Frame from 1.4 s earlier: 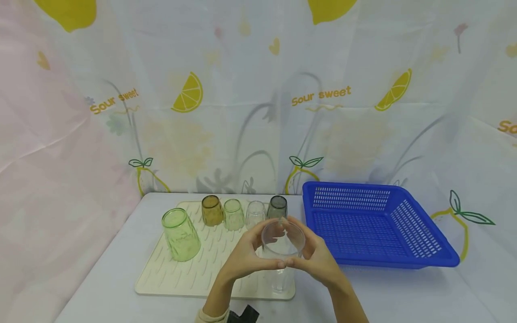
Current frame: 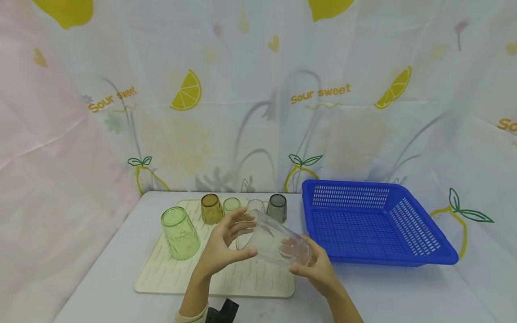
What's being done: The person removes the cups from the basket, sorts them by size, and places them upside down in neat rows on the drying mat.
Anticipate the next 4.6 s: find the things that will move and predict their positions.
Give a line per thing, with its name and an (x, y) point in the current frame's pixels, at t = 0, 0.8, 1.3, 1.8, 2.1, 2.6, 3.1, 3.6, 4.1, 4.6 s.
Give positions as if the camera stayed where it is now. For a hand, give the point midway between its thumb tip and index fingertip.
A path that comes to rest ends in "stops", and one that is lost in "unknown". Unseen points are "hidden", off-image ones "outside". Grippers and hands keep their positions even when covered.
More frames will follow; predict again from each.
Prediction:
large clear cup: (271, 240) (284, 241) (279, 237) (276, 237) (274, 241) (270, 237) (262, 236) (250, 231) (233, 233) (222, 235)
left hand: (248, 230) (262, 254) (270, 254) (272, 252) (273, 249) (259, 247) (213, 273) (149, 282) (143, 292) (144, 288)
right hand: (284, 252) (303, 227) (289, 217) (275, 217) (267, 226) (263, 219) (254, 217) (241, 216) (224, 219) (212, 221)

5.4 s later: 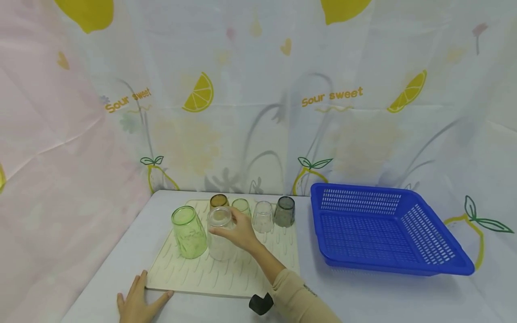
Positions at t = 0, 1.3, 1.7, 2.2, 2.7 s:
right hand: (211, 220) (216, 223) (212, 226) (213, 224) (227, 227)

